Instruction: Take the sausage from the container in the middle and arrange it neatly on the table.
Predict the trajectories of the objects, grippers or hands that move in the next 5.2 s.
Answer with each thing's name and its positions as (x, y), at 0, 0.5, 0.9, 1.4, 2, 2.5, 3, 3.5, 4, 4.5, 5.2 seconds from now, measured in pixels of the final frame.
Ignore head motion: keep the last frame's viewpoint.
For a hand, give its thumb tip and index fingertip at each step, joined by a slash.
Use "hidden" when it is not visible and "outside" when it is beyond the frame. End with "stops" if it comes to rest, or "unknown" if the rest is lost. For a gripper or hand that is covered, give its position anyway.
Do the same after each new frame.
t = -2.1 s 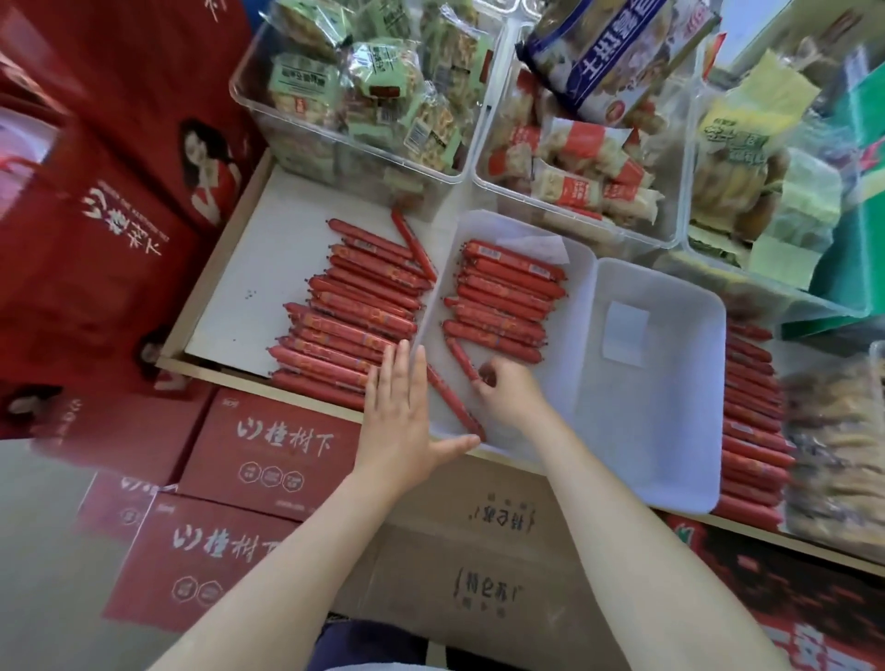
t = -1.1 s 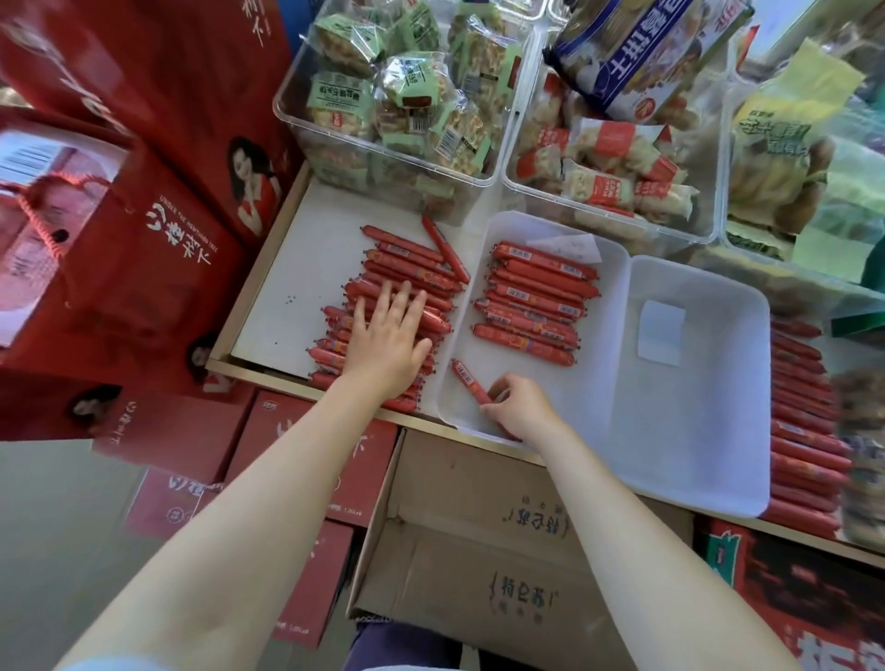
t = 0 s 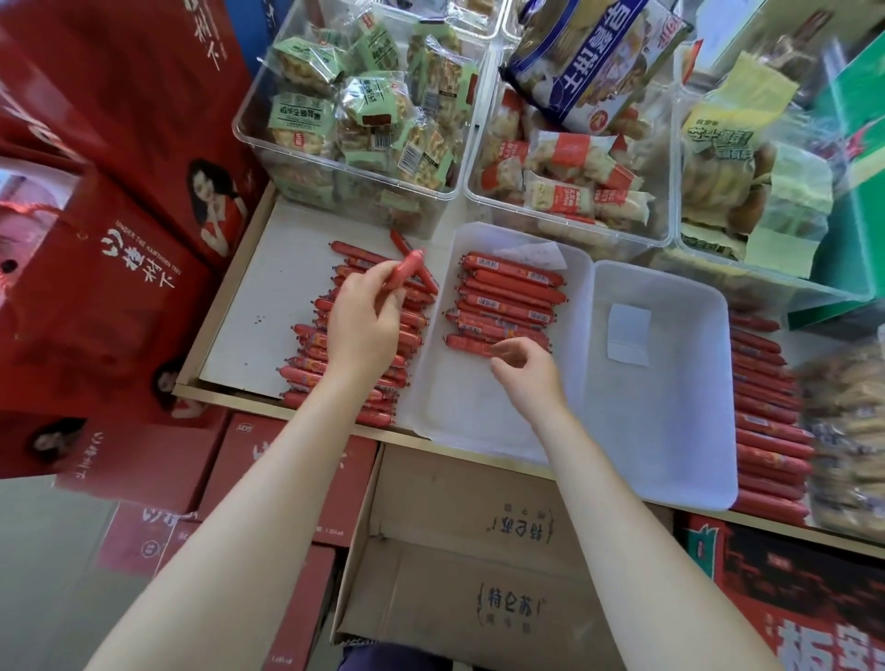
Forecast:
red sausage stick: (396, 278) (368, 314) hidden hidden hidden hidden hidden hidden hidden hidden hidden
red sausage stick: (499, 331) (488, 358) (480, 343) (393, 271) (367, 324) hidden hidden hidden hidden hidden hidden
red sausage stick: (488, 350) (479, 370) (469, 417) (469, 417) (481, 372) (535, 351) (791, 398) (781, 417) (773, 412) (773, 412) hidden
red sausage stick: hidden (494, 331) (494, 331) (494, 331) (494, 331) (494, 331) (494, 331) (494, 331) (494, 331) (487, 346) (389, 290)
red sausage stick: hidden hidden (501, 352) (501, 352) (501, 352) (501, 352) (501, 352) (501, 352) (501, 352) (501, 352) (489, 329)
left hand: (396, 286)/(402, 268) (401, 352)/(389, 305) (415, 323)/(415, 309) (399, 290)/(401, 275) (384, 353)/(376, 310) (458, 369)/(437, 320) (686, 488)/(641, 439) (680, 482)/(654, 435) (474, 430)/(431, 367) (473, 428)/(432, 362) (384, 296)/(398, 262)
right hand: (496, 361)/(492, 350) (498, 369)/(502, 360) (488, 351)/(457, 351) (473, 367)/(471, 363) (481, 377)/(486, 387) (543, 330)/(515, 338) (805, 410)/(795, 383) (780, 410)/(777, 383) (529, 370)/(517, 350) (495, 361)/(483, 369) (507, 353)/(507, 334)

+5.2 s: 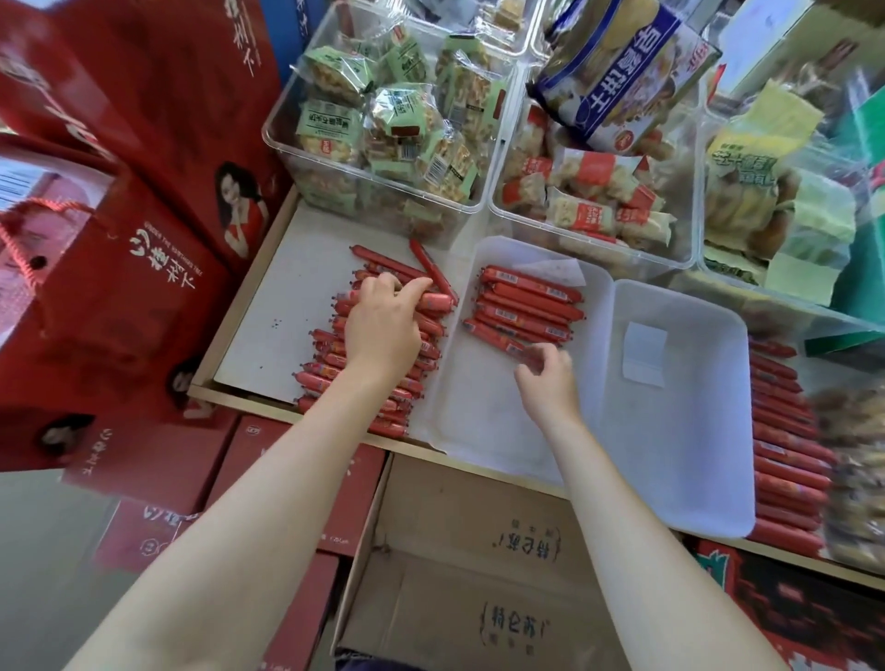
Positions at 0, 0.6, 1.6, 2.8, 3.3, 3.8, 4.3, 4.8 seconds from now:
red sausage stick: (408, 299) (393, 318) hidden hidden hidden hidden hidden hidden
red sausage stick: (506, 343) (504, 359) (584, 378) (791, 444) (791, 444) hidden hidden hidden
red sausage stick: hidden hidden hidden hidden hidden (505, 338) (529, 352) (409, 315)
left hand: (406, 306)/(420, 273) (430, 339)/(408, 296) (551, 376)/(548, 367) (628, 464)/(597, 416) (477, 413)/(455, 351) (473, 409)/(456, 349) (466, 398)/(462, 382) (408, 328)/(412, 300)
right hand: (524, 368)/(525, 349) (524, 384)/(509, 390) (611, 372)/(599, 363) (738, 407)/(727, 391) (529, 341)/(556, 296) (483, 369)/(511, 329) (537, 369)/(522, 399) (521, 385)/(513, 389)

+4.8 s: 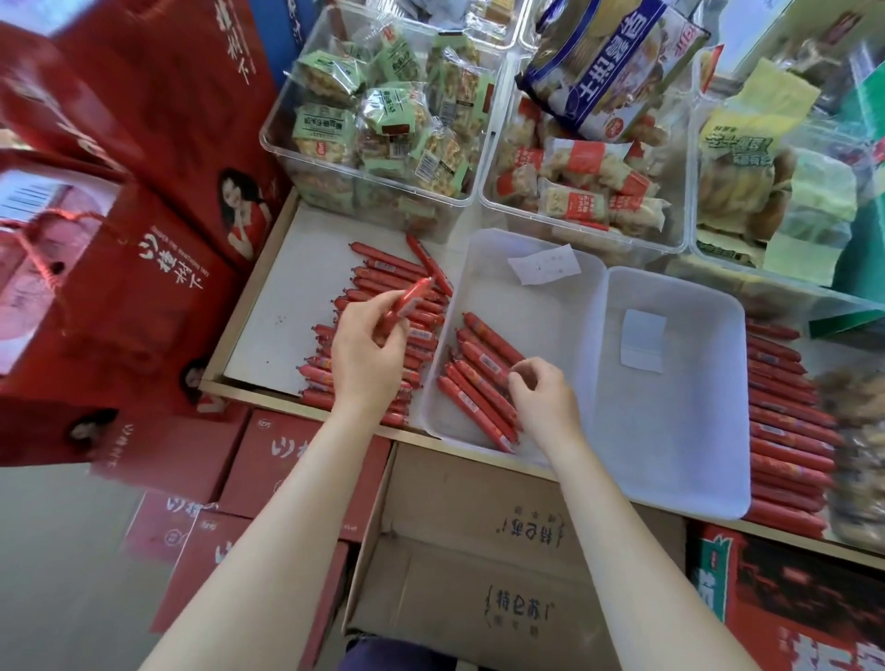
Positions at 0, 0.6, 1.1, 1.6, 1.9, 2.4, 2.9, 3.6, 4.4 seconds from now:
red sausage stick: (401, 307) (386, 336) hidden hidden hidden hidden hidden hidden hidden
red sausage stick: (491, 364) (492, 360) (549, 384) (884, 510) (823, 505) (869, 529) hidden hidden hidden
red sausage stick: (474, 412) (474, 412) (474, 412) (474, 412) (474, 412) (474, 412) (470, 408) (425, 393) (364, 346)
left hand: (400, 320)/(403, 293) (416, 368)/(397, 319) (437, 380)/(419, 337) (658, 568)/(697, 509) (650, 572)/(696, 510) (548, 500)/(541, 443) (416, 498)/(426, 431) (425, 379)/(427, 374) (399, 372)/(386, 324)
right hand: (514, 373)/(507, 376) (504, 380)/(508, 375) (552, 366)/(525, 370) (869, 502)/(875, 495) (802, 503)/(794, 503) (740, 457)/(740, 467) (486, 432)/(493, 421) (446, 390)/(437, 396) (480, 399)/(489, 412)

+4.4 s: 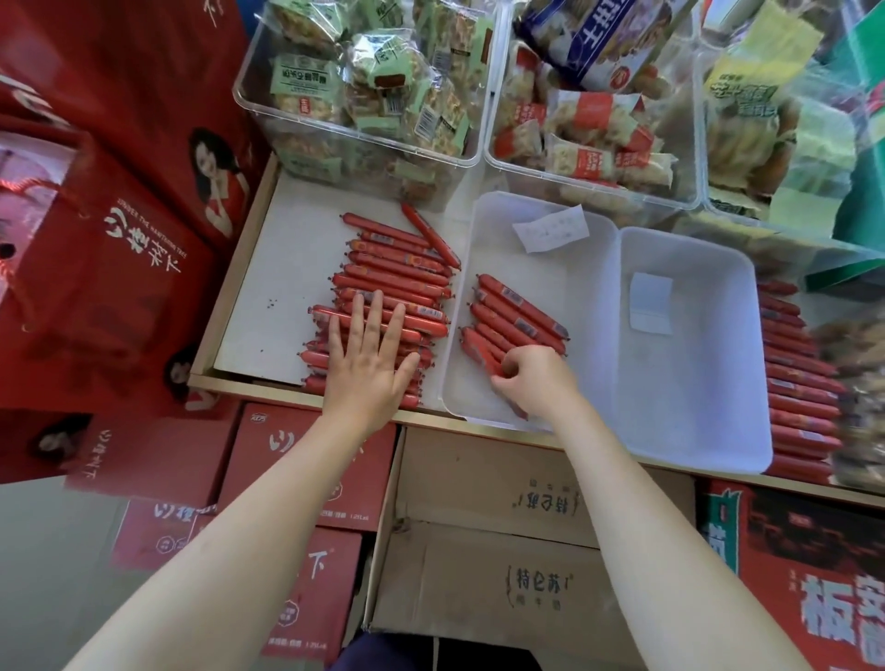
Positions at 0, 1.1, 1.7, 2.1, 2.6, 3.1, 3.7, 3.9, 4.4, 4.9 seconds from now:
red sausage stick: (491, 365) (460, 333) (463, 347) (455, 327) (384, 300) hidden hidden hidden hidden hidden
red sausage stick: hidden hidden hidden hidden (497, 354) (514, 331) (396, 297) (385, 309) hidden hidden
red sausage stick: hidden hidden hidden hidden (508, 388) (508, 388) (508, 388) (501, 394) (525, 324) (407, 261)
left hand: (411, 351)/(392, 299) (447, 351)/(447, 337) (448, 352)/(448, 340) (448, 312)/(446, 305) (401, 314)/(404, 283) (425, 312)/(416, 270) (384, 306)/(396, 282) (412, 334)/(392, 284) (430, 322)/(415, 283) (393, 279)/(398, 261)
right hand: (498, 373)/(509, 386) (466, 346)/(465, 339) (457, 344)/(452, 352) (467, 341)/(451, 319) (512, 367)/(515, 359) (524, 334)/(527, 339) (500, 352)/(502, 360) (475, 387)/(488, 386) (517, 312)/(510, 311) (526, 340)/(525, 336)

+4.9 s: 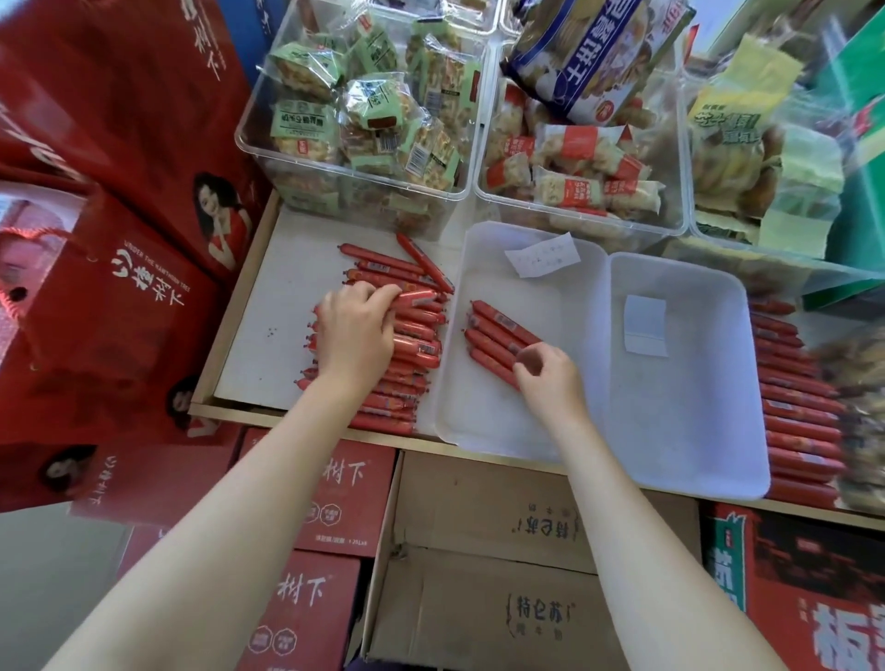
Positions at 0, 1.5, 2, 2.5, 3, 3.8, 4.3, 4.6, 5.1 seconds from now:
red sausage stick: (506, 374) (388, 323) hidden hidden hidden hidden hidden hidden hidden
red sausage stick: (505, 356) (497, 368) (526, 361) (745, 483) (839, 387) (804, 385) (804, 385) hidden hidden
red sausage stick: (509, 342) (509, 342) (509, 342) (509, 342) (509, 342) (521, 346) (512, 348) (606, 378) (848, 389)
left hand: (386, 309)/(391, 292) (420, 338)/(416, 304) (482, 336)/(489, 328) (634, 418)/(646, 412) (718, 488)/(707, 492) (505, 433)/(443, 370) (497, 433)/(434, 374) (516, 433)/(446, 375) (718, 484)/(655, 416)
right hand: (519, 366)/(517, 361) (509, 384)/(520, 367) (542, 361)/(504, 392) (711, 440)/(681, 446) (813, 387)/(807, 364) (568, 391)/(551, 373) (534, 377)/(536, 359) (667, 351)/(657, 367) (857, 377)/(833, 384)

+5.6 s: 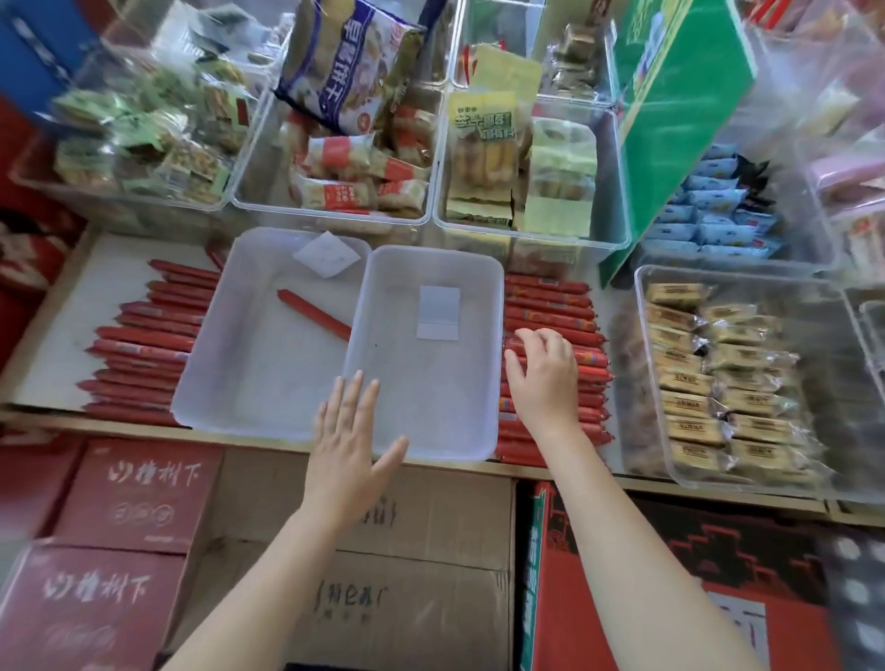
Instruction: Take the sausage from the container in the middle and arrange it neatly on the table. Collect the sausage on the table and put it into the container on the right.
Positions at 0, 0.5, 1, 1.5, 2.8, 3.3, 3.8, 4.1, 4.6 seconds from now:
red sausage stick: (556, 354) (529, 347) (529, 347) hidden hidden hidden hidden hidden hidden
red sausage stick: (315, 315) (305, 308) (278, 309) (429, 340) (557, 402) (553, 406) hidden hidden hidden
left hand: (401, 434)/(371, 376) (255, 422)/(191, 362) (255, 419)/(187, 360) (383, 449)/(366, 394) (443, 453)/(411, 452) (322, 442)/(310, 420) (191, 471)/(199, 413) (132, 445)/(142, 396) (86, 427)/(53, 395)
right hand: (514, 352)/(521, 337) (299, 310)/(324, 304) (276, 306)/(283, 321) (450, 355)/(457, 354) (507, 431)/(521, 387) (462, 425)/(456, 404) (316, 429)/(352, 388) (318, 431)/(350, 390) (136, 378)/(139, 331)

